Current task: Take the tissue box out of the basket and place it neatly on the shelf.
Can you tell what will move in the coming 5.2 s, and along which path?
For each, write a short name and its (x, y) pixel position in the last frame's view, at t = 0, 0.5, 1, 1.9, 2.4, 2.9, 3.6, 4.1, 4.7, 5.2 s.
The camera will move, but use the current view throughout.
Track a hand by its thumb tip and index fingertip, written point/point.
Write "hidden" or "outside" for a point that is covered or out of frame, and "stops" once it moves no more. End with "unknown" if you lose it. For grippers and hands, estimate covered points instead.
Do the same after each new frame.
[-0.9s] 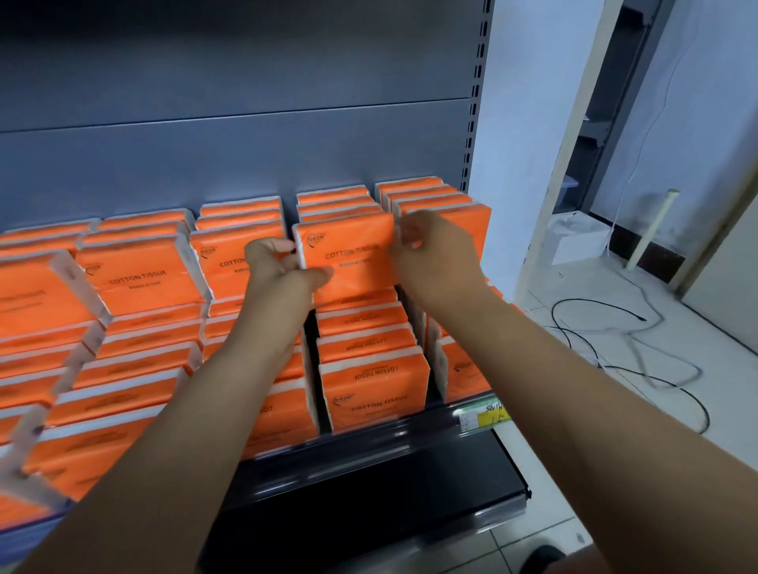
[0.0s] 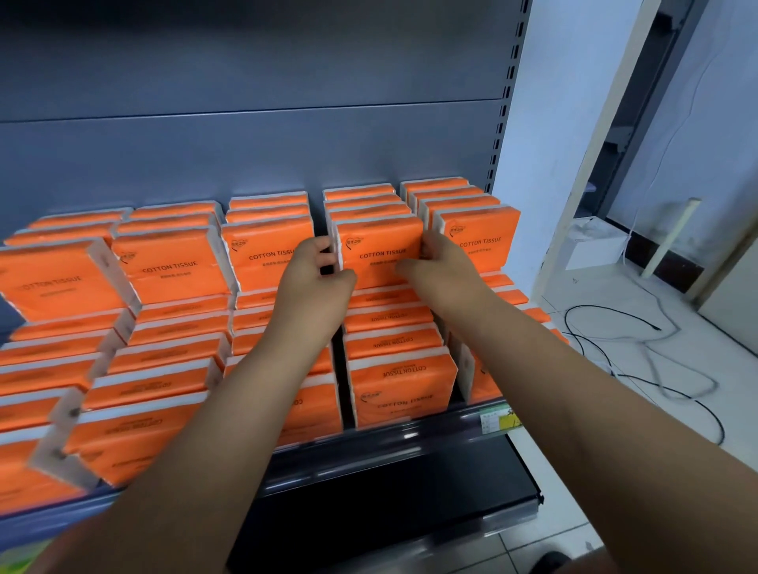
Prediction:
orange tissue pack: hidden hidden hidden hidden outside outside outside outside outside (28, 237)
orange tissue pack: hidden hidden outside outside outside outside outside outside outside (268, 250)
left hand: (347, 267)/(337, 234) (336, 268)/(311, 244) outside outside outside outside outside outside outside outside
right hand: (400, 264)/(397, 252) (378, 254)/(392, 251) outside/(31, 341) outside outside outside outside outside outside (265, 258)/(290, 188)

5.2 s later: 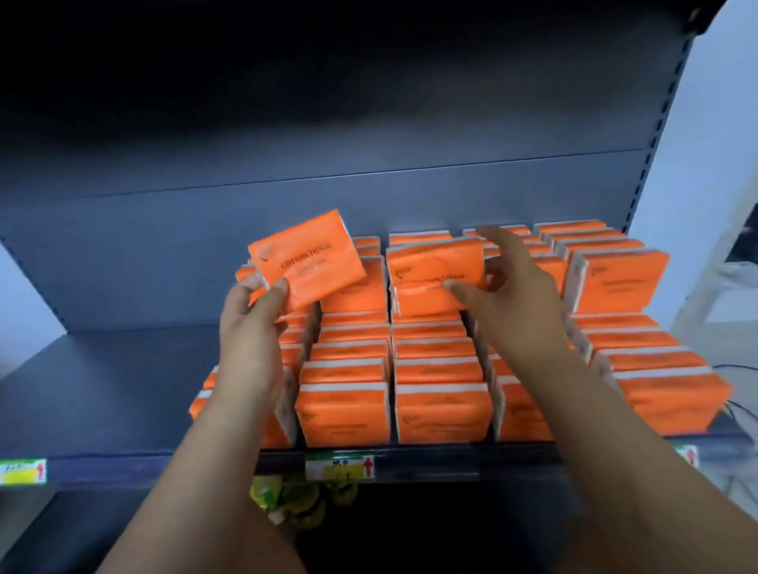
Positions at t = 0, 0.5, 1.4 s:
orange tissue pack: (308, 260) (333, 289) (346, 297)
orange tissue pack: (436, 278) (422, 285) (422, 290)
left hand: (282, 283)/(281, 277) (304, 303)/(306, 289) (319, 307)/(320, 296)
right hand: (448, 284)/(475, 232) (444, 293)/(455, 255) (458, 292)/(461, 256)

